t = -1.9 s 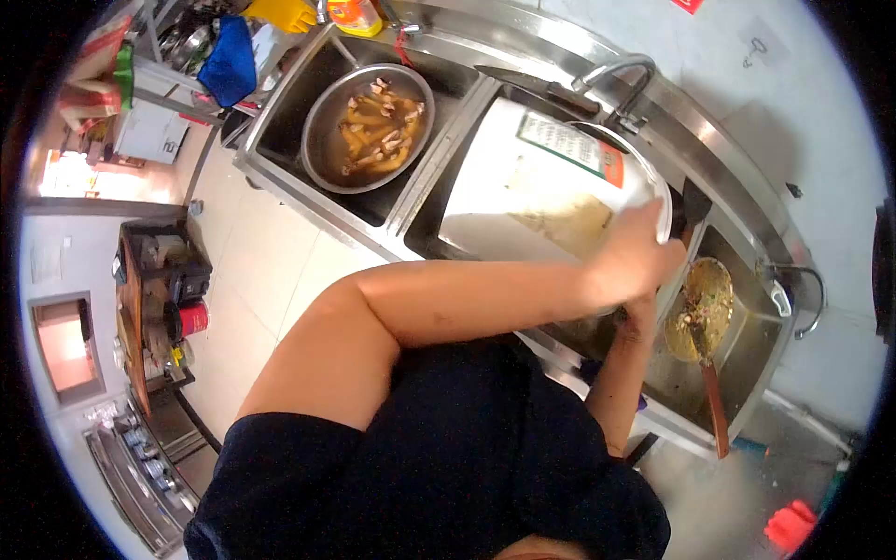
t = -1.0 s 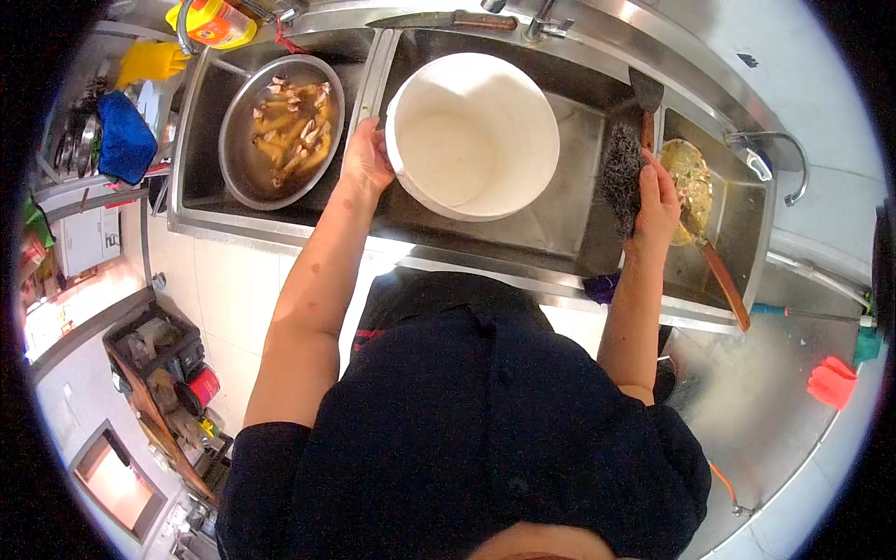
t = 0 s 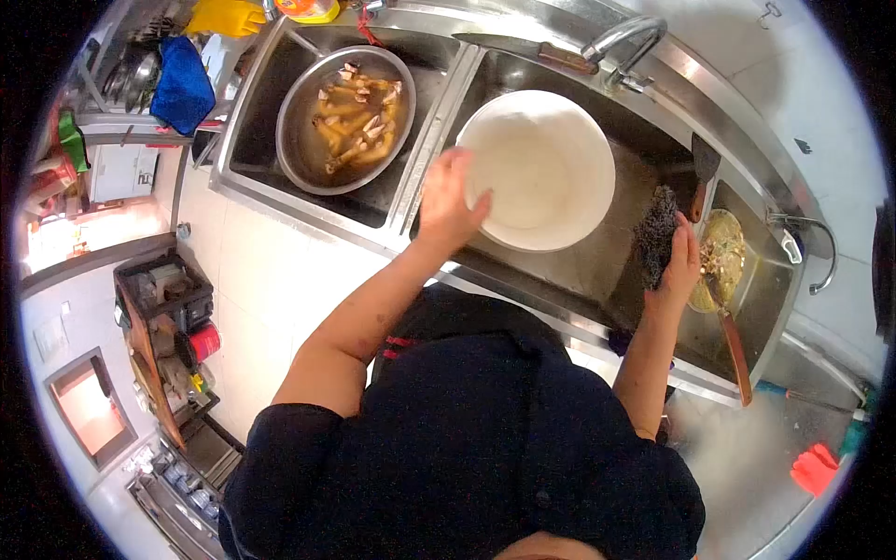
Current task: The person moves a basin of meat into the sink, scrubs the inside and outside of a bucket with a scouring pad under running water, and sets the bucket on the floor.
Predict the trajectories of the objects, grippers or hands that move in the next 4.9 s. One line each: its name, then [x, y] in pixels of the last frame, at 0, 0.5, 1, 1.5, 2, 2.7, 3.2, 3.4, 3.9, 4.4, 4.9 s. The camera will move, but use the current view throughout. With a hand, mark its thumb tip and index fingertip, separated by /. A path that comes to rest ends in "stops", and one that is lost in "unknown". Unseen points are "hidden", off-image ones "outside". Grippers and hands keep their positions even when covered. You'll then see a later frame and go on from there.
white plastic bucket with green and orange label: [533, 169] [521, 154] [286, 142] [275, 92] [273, 89] [283, 89] [297, 98] [293, 104] [284, 91] [282, 81] [284, 91]
steel wool scouring pad: [655, 235] [664, 231] [549, 164] [347, 5] [324, 50] [339, 34] [270, 94] [309, 49] [286, 41] [342, 59] [270, 87]
left hand: [493, 194]/[470, 149] [530, 231]/[526, 225] [211, 165]/[228, 151] [233, 107]/[245, 100] [243, 85]/[267, 80] [258, 95]/[274, 97] [291, 143]/[301, 138] [279, 121]/[297, 127] [276, 65]/[311, 63] [279, 120]/[286, 120] [259, 104]/[272, 93]
right hand: [680, 227]/[674, 211] [691, 228]/[684, 212] [592, 148]/[584, 128] [352, 12]/outside [329, 49]/[333, 41] [337, 36]/[340, 27] [275, 105]/[274, 98] [309, 58]/[310, 49] [295, 45]/[296, 38] [340, 56]/[343, 49] [277, 105]/[270, 91]

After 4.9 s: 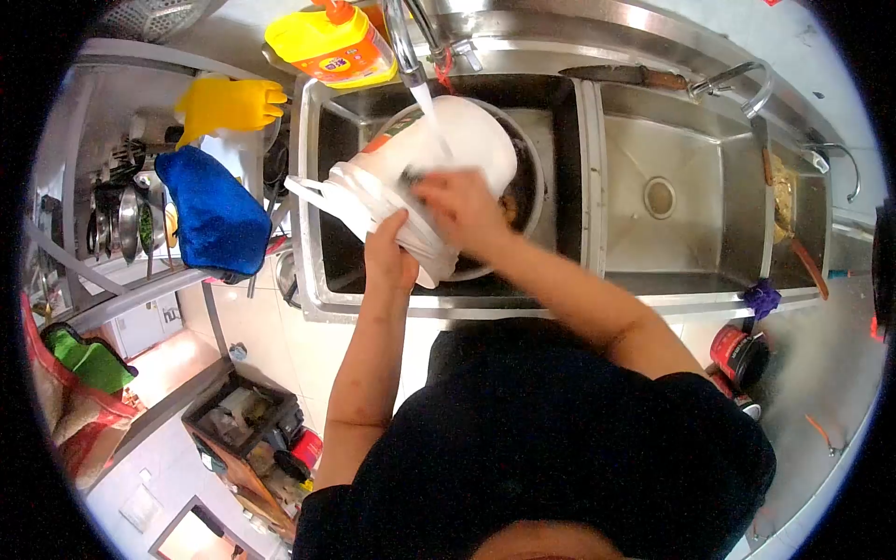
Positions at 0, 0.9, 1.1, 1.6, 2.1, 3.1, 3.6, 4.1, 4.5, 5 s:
white plastic bucket with green and orange label: [420, 182] [415, 195] [418, 191] [429, 175] [433, 186] [444, 189] [424, 178] [412, 194] [414, 208] [424, 201]
steel wool scouring pad: [412, 182] [473, 119] [474, 125] [408, 190] [408, 148] [407, 206] [453, 134] [460, 128] [466, 139] [486, 116]
left hand: [401, 209]/[395, 187] [313, 304]/[281, 295] [334, 165]/[360, 161] [358, 165]/[377, 156] [379, 184]/[398, 177] [396, 198]/[408, 188] [456, 262]/[447, 243] [459, 264]/[451, 247] [297, 284]/[310, 256] [411, 214]/[411, 205]
right hand: [434, 204]/[418, 189] [481, 137]/[472, 122] [480, 147]/[472, 135] [416, 212]/[410, 198] [423, 157]/[414, 144] [429, 213]/[419, 198] [460, 138]/[451, 128] [462, 134]/[456, 121] [460, 139]/[459, 126] [487, 122]/[483, 108]

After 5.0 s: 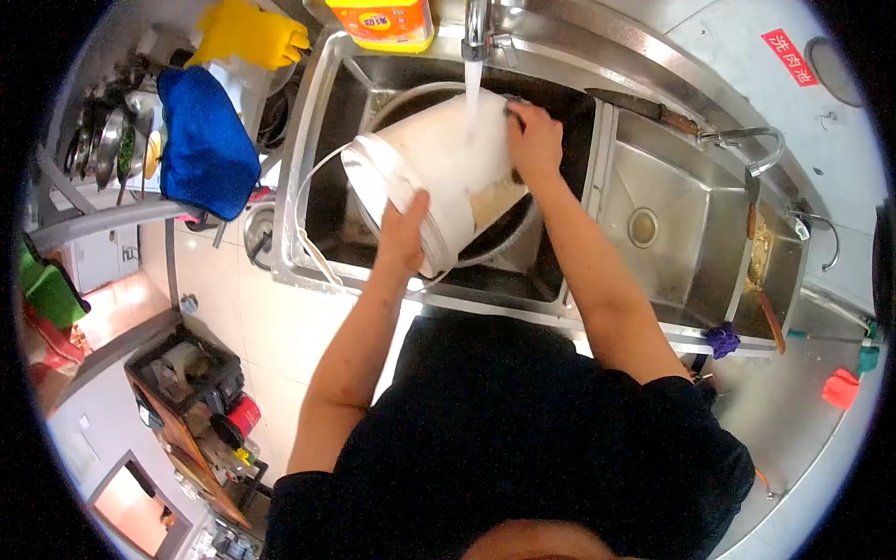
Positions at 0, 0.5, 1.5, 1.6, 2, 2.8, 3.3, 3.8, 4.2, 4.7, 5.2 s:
white plastic bucket with green and orange label: [434, 179] [428, 157] [426, 161] [421, 164] [456, 161] [473, 199] [434, 195] [399, 170] [313, 233] [286, 229] [273, 209]
steel wool scouring pad: [514, 112] [468, 154] [505, 132] [542, 145] [588, 178] [554, 100] hidden hidden hidden hidden hidden
chrome faucet lever: [504, 48] [504, 48] [504, 48] [504, 48] [504, 48] [504, 48] [501, 30] [510, 36] stops
left hand: [422, 189]/[419, 180] [435, 124]/[445, 124] [476, 196]/[466, 179] [469, 216]/[462, 197] [448, 254]/[460, 244] [438, 285]/[440, 280] [416, 284]/[421, 282] [396, 310]/[406, 303] [505, 307]/[561, 260] [510, 265]/[539, 227] [443, 403]/[483, 361]
right hand: [514, 117]/[513, 103] [477, 171]/[478, 144] [515, 138]/[510, 125] [551, 146]/[548, 132] [596, 155]/[592, 144] [547, 101]/[543, 95] [507, 10]/[493, 27] [517, 233]/[533, 175] [458, 246]/[438, 245] [422, 267]/[414, 286] [430, 269]/[420, 277]

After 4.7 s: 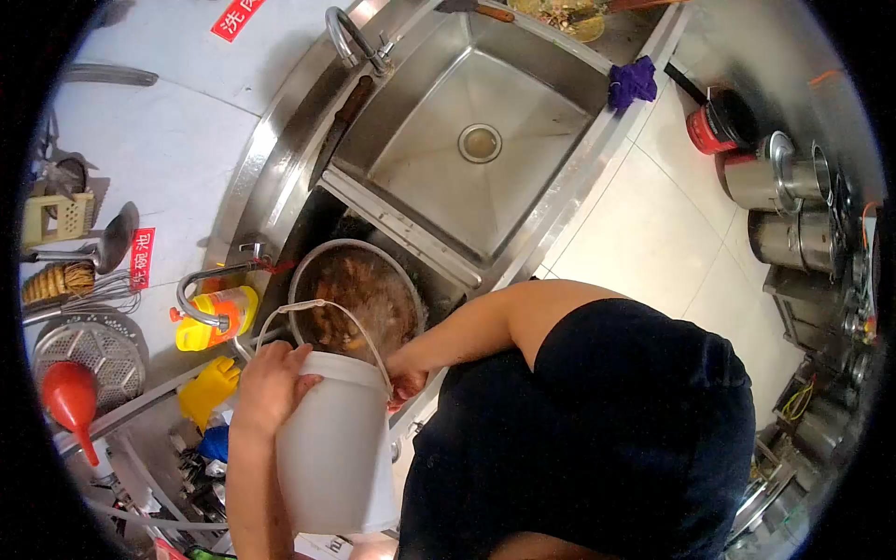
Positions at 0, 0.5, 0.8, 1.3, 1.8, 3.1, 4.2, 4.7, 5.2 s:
white plastic bucket with green and orange label: [333, 441] [322, 442] [312, 290] [680, 202] [645, 197] [559, 139] stops
left hand: [314, 381]/[303, 350] [331, 476]/[300, 450] [418, 491]/[442, 491] [640, 251]/[656, 218] [694, 222]/[708, 197] [524, 173]/[520, 183] [592, 218]/[587, 222] [562, 187]/[568, 196] [530, 164]/[527, 165]
right hand: [370, 391]/[379, 404] [347, 400]/[354, 406] [476, 342]/[456, 329] [755, 254]/[757, 245] [690, 213]/[685, 226] [649, 229]/[647, 226] [684, 216]/[681, 209] [675, 213]/[672, 208] [653, 223]/[649, 218]

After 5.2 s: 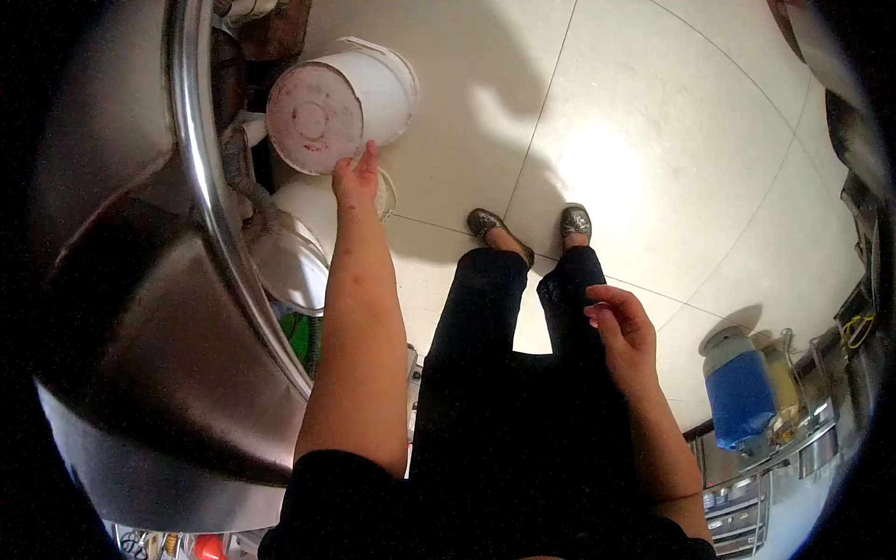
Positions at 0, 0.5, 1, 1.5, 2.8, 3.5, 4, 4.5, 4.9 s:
white plastic bucket with green and orange label: [340, 108] [544, 162] hidden outside [273, 479] [254, 502] [250, 514] stops
steel wool scouring pad: hidden hidden hidden hidden [208, 444] [226, 473] [228, 488] [223, 469] [228, 474]
left hand: [345, 155]/[351, 147] [490, 243]/[466, 206] outside outside [300, 493]/[308, 487] [268, 500]/[260, 492] [260, 505]/[246, 498] stops
right hand: [599, 313]/[595, 290] [654, 343]/[703, 297] outside unknown

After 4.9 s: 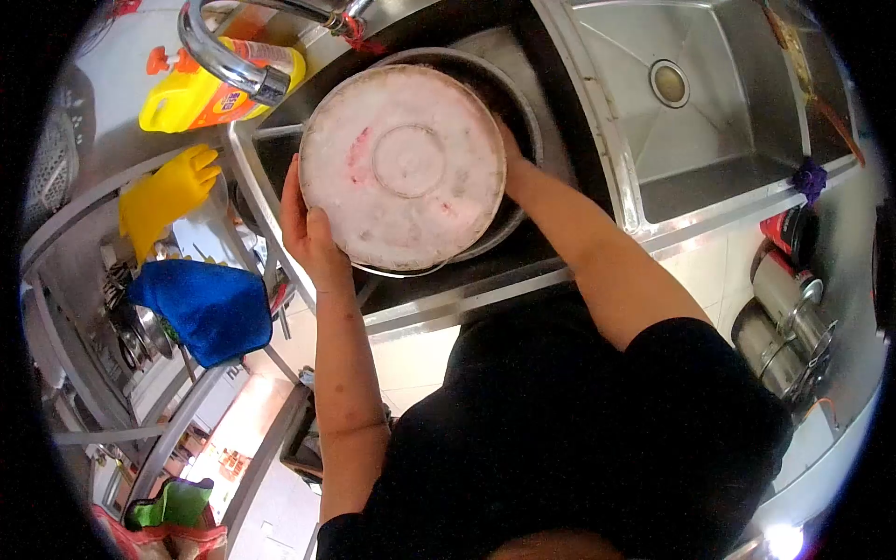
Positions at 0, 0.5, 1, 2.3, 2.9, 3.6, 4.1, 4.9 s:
steel wool scouring pad: [436, 79] [451, 101] [347, 226] [360, 79] [490, 206] [379, 78] [413, 164] [406, 36]
right hand: [450, 122]/[450, 115] [461, 130]/[455, 98] [356, 236]/[353, 229] [379, 85]/[369, 75] [504, 218]/[492, 213] [365, 99]/[365, 83] [419, 190]/[413, 176] [403, 34]/[404, 22]

